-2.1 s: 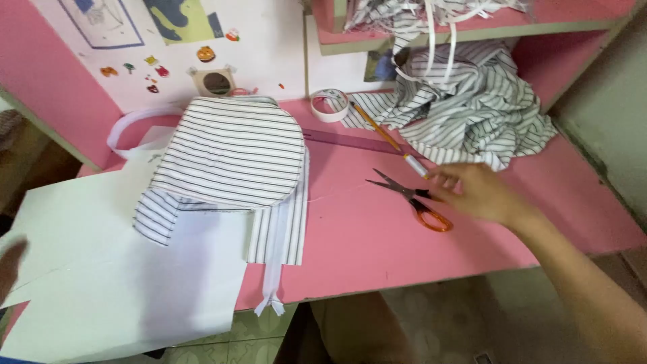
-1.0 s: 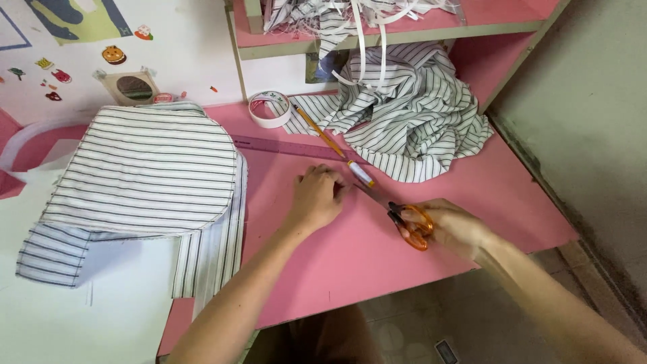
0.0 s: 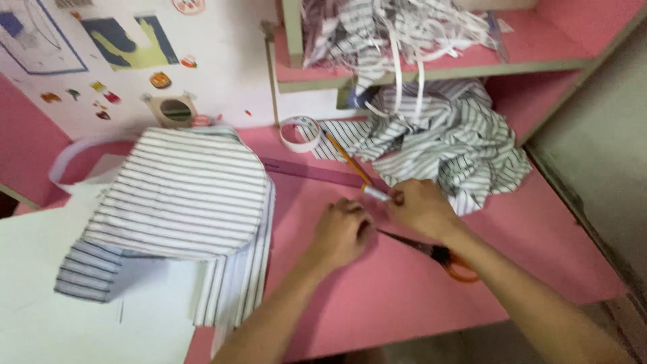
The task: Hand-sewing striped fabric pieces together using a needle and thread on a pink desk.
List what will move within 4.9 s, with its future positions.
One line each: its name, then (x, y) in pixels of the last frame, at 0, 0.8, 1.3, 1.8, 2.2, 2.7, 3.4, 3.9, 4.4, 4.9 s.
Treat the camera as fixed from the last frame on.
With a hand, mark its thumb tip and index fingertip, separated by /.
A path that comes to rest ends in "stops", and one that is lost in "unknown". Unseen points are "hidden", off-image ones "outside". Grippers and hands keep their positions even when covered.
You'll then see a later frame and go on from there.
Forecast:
small white thread spool: (376, 193) (298, 136) stops
white thread with sewing needle: hidden hidden (340, 192) (329, 222) (337, 210) (303, 113) (301, 126) (288, 141) (290, 150) (292, 150)
left hand: (369, 227)/(372, 226) (361, 210)/(370, 208) (345, 191)/(344, 187) (303, 214)/(301, 215) (310, 193)/(312, 196) (289, 100)/(297, 107) (300, 119)/(303, 126) (270, 112)/(279, 109) (273, 125)/(278, 123) (278, 124)/(277, 133)
right hand: (384, 203)/(389, 200) (361, 132)/(358, 126) (342, 184)/(341, 183) (345, 184)/(347, 186) (336, 177)/(334, 181) (303, 95)/(297, 96) (297, 116)/(289, 117) (292, 128)/(283, 138) (292, 139)/(285, 143) (293, 139)/(286, 141)

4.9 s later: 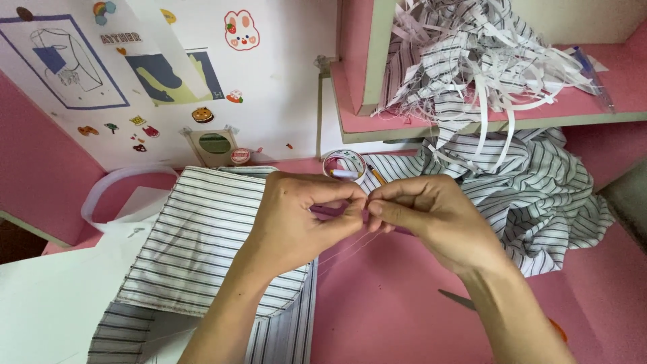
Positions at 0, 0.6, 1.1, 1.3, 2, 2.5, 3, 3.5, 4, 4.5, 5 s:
white thread with sewing needle: (367, 217) (369, 233) (370, 219) (363, 199) (370, 240) (373, 219) (364, 240) (355, 201) (366, 209) (365, 204) (373, 202)
left hand: (369, 204)/(370, 217) (350, 203)/(377, 174) (369, 207)/(376, 204) (364, 192)/(367, 190) (258, 148)/(248, 203) (365, 196)/(371, 185) (334, 172)/(335, 184) (348, 178)/(359, 170) (368, 197)/(370, 197) (351, 186)/(357, 180) (358, 185)/(367, 187)
right hand: (372, 208)/(362, 208) (379, 215)/(369, 207) (370, 220)/(360, 209) (387, 185)/(358, 176) (378, 193)/(371, 196) (377, 200)/(368, 201) (393, 189)/(380, 198) (358, 204)/(347, 196) (374, 193)/(365, 198) (377, 191)/(374, 200) (380, 199)/(373, 202)

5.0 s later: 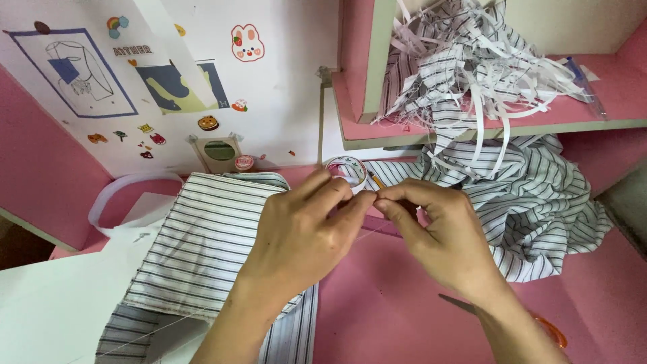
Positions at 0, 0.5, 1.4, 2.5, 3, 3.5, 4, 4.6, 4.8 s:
white thread with sewing needle: (374, 207) (377, 220) (378, 214) (379, 210) (375, 200) (379, 192) (371, 192) (383, 193) (383, 192)
left hand: (360, 191)/(368, 193) (361, 207)/(365, 211) (374, 201)/(374, 187) (378, 205)/(373, 190) (366, 199)/(360, 198) (367, 186)/(377, 180) (366, 194)/(368, 190) (371, 187)/(377, 194) (372, 196)/(379, 181)
right hand: (381, 204)/(374, 208) (383, 199)/(375, 202) (379, 197)/(371, 200) (384, 197)/(375, 198) (389, 192)/(381, 198) (384, 193)/(376, 192) (382, 196)/(375, 191) (393, 193)/(386, 197) (395, 191)/(386, 194)

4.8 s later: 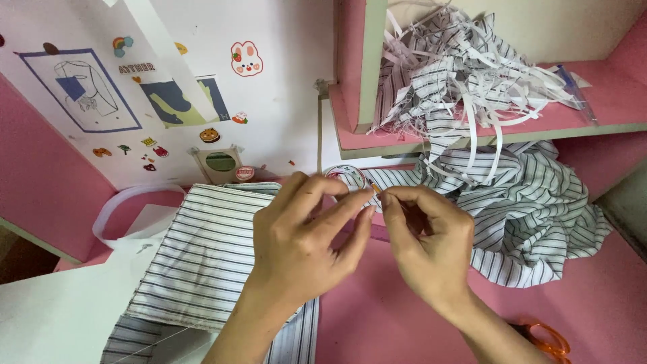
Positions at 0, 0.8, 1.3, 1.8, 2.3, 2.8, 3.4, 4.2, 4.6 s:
white thread with sewing needle: (377, 199) (369, 202) (367, 203) (380, 198) (370, 201) (374, 213) (361, 209) (379, 220) (376, 223)
left hand: (366, 203)/(372, 188) (364, 207)/(366, 198) (355, 196)/(363, 184) (371, 203)/(370, 191) (360, 197)/(363, 196) (366, 212)/(364, 182) (345, 195)/(357, 184) (371, 244)/(381, 254) (364, 251)/(372, 262)
right hand: (389, 198)/(381, 201) (378, 198)/(372, 206) (374, 201)/(370, 211) (386, 193)/(383, 197) (379, 198)/(372, 202) (380, 196)/(374, 205) (370, 206)/(357, 204) (380, 205)/(366, 198) (384, 200)/(370, 194)

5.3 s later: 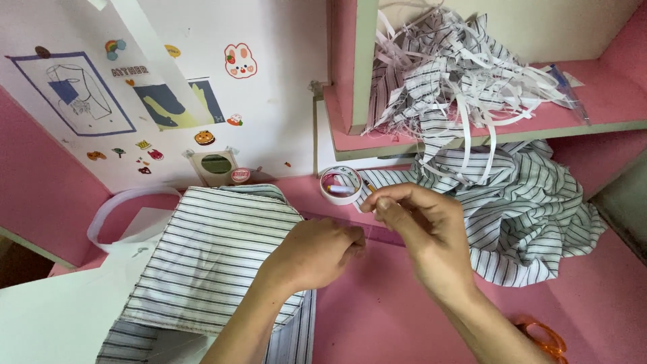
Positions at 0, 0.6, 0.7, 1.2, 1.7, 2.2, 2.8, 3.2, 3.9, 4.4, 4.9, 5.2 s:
white thread with sewing needle: (370, 222) (356, 210) (355, 210) (354, 209) (370, 225) (360, 208) (361, 213) (359, 216) (356, 217) (354, 215) (350, 207) (355, 208)
left hand: (356, 245)/(359, 250) (347, 203)/(355, 189) (347, 209)/(357, 194) (345, 193)/(348, 200) (348, 193)/(350, 198) (354, 195)/(362, 191) (362, 216)/(367, 215) (345, 201)/(364, 194) (349, 201)/(353, 204) (349, 204)/(354, 201) (343, 206)/(360, 198) (345, 209)/(361, 199)
right hand: (377, 202)/(364, 203) (364, 205)/(349, 207) (366, 207)/(353, 212) (368, 201)/(348, 204) (385, 193)/(367, 188) (361, 207)/(351, 204) (362, 204)/(351, 201) (363, 201)/(350, 202) (358, 213)/(349, 205) (362, 208)/(351, 206) (363, 204)/(350, 202) (368, 200)/(355, 201)

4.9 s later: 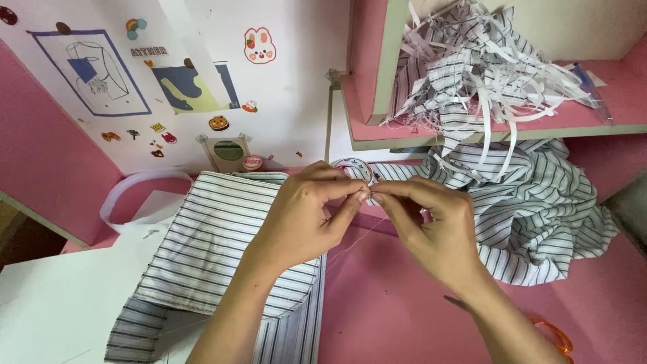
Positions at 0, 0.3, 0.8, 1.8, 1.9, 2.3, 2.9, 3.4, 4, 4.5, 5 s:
white thread with sewing needle: (369, 196) (373, 197) (385, 208) (388, 204) (390, 203) (393, 203) (401, 192) (406, 201) (401, 207) (396, 210) (389, 203)
left hand: (362, 195)/(379, 187) (364, 197)/(380, 188) (372, 185)/(384, 181) (377, 182)/(381, 184) (376, 183)/(381, 183) (386, 185)/(391, 184) (409, 231)/(412, 198) (397, 225)/(401, 236) (393, 224)/(388, 235) (381, 218)/(384, 229) (374, 210)/(369, 224)
right hand: (382, 193)/(369, 191) (387, 190)/(374, 190) (393, 195)/(379, 198) (394, 202)/(381, 189) (391, 200)/(380, 190) (397, 199)/(384, 191) (406, 188)/(395, 181) (413, 190)/(402, 181) (411, 206)/(401, 195) (408, 211)/(397, 200) (404, 202)/(395, 195)

